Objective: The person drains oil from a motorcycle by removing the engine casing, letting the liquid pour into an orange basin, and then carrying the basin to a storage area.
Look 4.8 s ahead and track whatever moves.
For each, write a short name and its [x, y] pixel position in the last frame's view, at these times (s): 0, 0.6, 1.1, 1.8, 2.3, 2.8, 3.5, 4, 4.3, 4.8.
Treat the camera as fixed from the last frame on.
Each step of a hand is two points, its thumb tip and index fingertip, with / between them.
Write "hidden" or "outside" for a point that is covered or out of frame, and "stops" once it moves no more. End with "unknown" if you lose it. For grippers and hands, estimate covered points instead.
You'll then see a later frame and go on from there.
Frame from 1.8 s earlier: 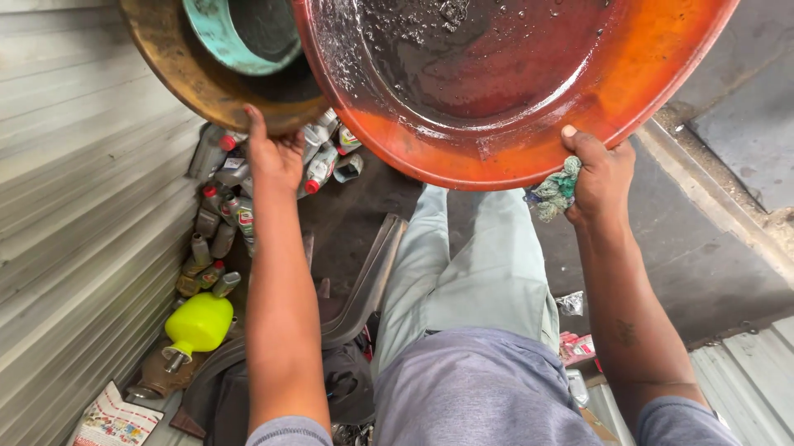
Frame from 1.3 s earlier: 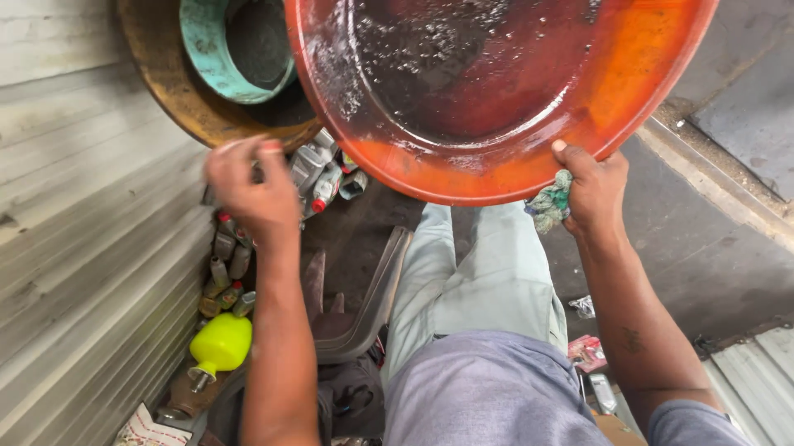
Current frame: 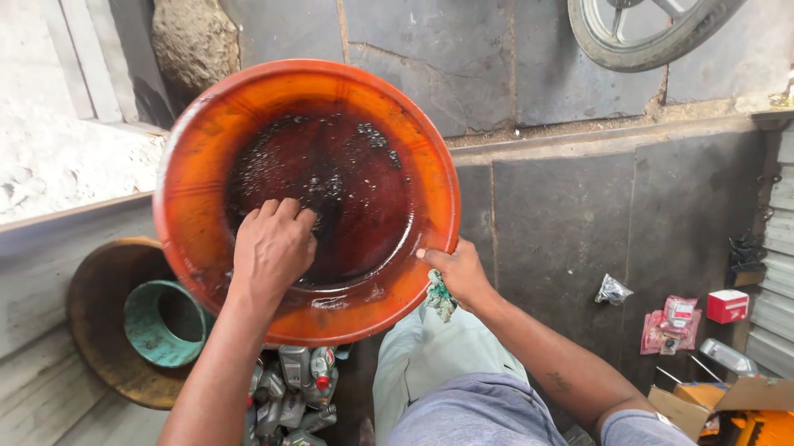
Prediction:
orange plastic basin: [308, 202] [361, 38] outside outside outside outside outside outside outside outside
green cleaning rag: [440, 295] [477, 193] [454, 27] outside outside outside outside outside outside outside
small metal fitting: hidden [361, 78] outside hidden hidden outside outside outside outside hidden
left hand: [302, 231]/[300, 225] [364, 98]/[353, 59] outside outside unknown
right hand: [424, 253]/[420, 240] [464, 142]/[460, 138] outside outside outside outside outside outside outside outside

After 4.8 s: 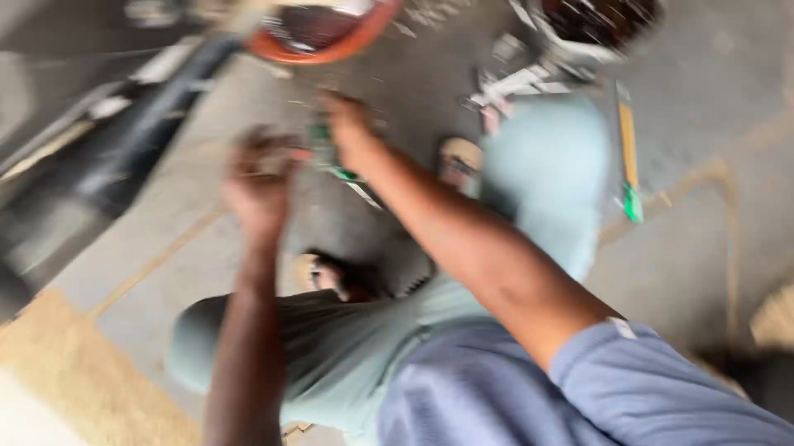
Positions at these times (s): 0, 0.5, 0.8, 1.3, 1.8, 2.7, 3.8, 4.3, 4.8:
green cleaning rag: [323, 144] [260, 147] [314, 109] [288, 99] [239, 75] [305, 118] [321, 86] [305, 121] [303, 87]
small metal fitting: hidden hidden hidden [308, 91] [333, 62] [307, 55] hidden [325, 86] [330, 91]
left hand: [307, 162]/[284, 141] [290, 141]/[226, 70] [338, 109]/[293, 38] [304, 101]/[265, 26] [263, 76]/[263, 59] [287, 66]/[297, 62] [316, 115]/[318, 127] [309, 104]/[316, 111] [306, 94]/[309, 63]
right hand: [336, 100]/[327, 117] [277, 104]/[264, 75] [330, 96]/[316, 80] [329, 89]/[319, 71] [341, 59]/[343, 37] [320, 98]/[306, 39] [337, 98]/[315, 76] [331, 94]/[310, 54] [333, 71]/[328, 67]

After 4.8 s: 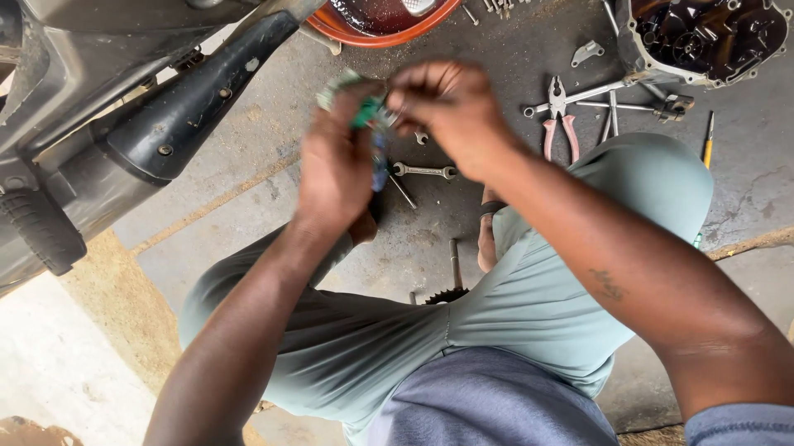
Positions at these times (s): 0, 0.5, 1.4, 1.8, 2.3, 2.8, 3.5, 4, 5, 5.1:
green cleaning rag: [360, 114] outside outside outside outside [372, 48] [294, 175] [312, 162] [328, 159] [329, 160]
dark toothed gear: hidden hidden hidden hidden outside outside [313, 121] [328, 102] [338, 102] [342, 103]
left hand: [361, 121]/[371, 90] outside outside outside outside [385, 18]/[364, 0] [282, 139]/[293, 142] [297, 128]/[308, 128] [314, 127]/[322, 125] [316, 128]/[322, 126]
right hand: [394, 96]/[391, 90] outside outside outside outside outside [424, 61]/[397, 43] [371, 61]/[358, 48] [350, 110]/[352, 96] [356, 112]/[350, 93]

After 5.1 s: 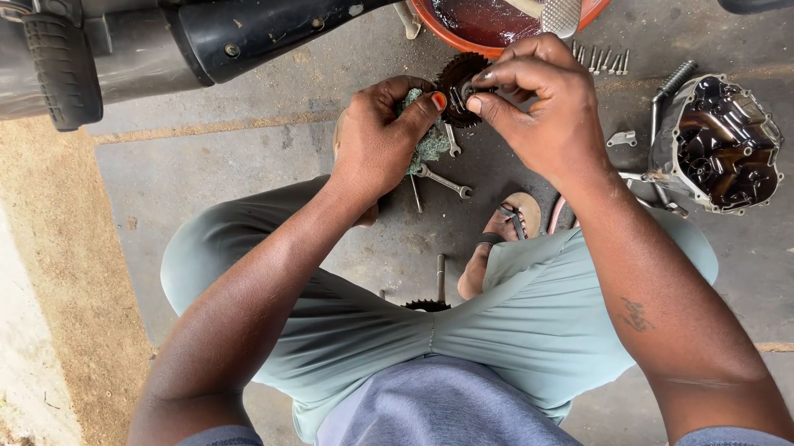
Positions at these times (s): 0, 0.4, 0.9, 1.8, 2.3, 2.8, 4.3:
green cleaning rag: [426, 136] [431, 136] [420, 109] [366, 63] [417, 100] [429, 111] [486, 89]
dark toothed gear: [466, 89] [471, 93] [473, 97] [473, 92] [568, 53] hidden hidden
left hand: [434, 102]/[430, 101] [433, 103]/[430, 98] [442, 111]/[427, 100] [436, 110]/[442, 90] [459, 101]/[435, 26] [457, 124]/[445, 68] [494, 158]/[492, 100]
right hand: [474, 103]/[481, 84] [481, 97]/[474, 77] [486, 101]/[473, 73] [510, 107]/[508, 90] [567, 81]/[592, 53] unknown

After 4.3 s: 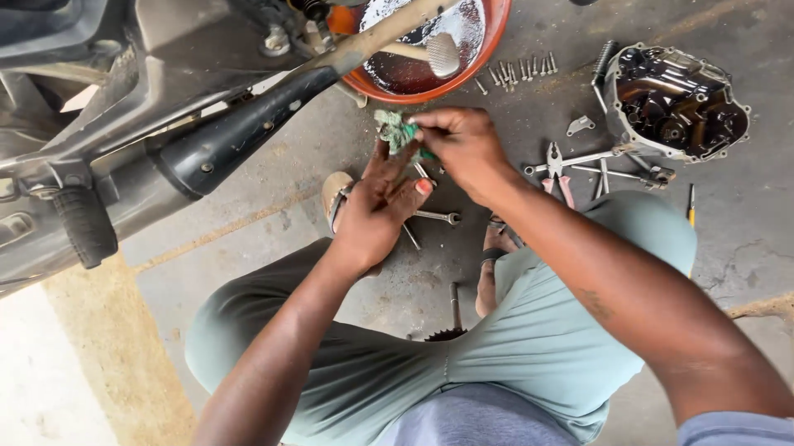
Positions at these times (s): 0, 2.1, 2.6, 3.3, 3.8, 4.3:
green cleaning rag: [399, 131] [318, 127] [324, 129] [264, 106] [250, 122] [251, 129]
thin flat metal strip: hidden hidden hidden hidden [392, 156] [398, 224]
left hand: [418, 183]/[405, 138] [317, 147]/[303, 102] [324, 148]/[311, 100] [267, 124]/[243, 84] [255, 134]/[225, 103] [258, 142]/[225, 108]

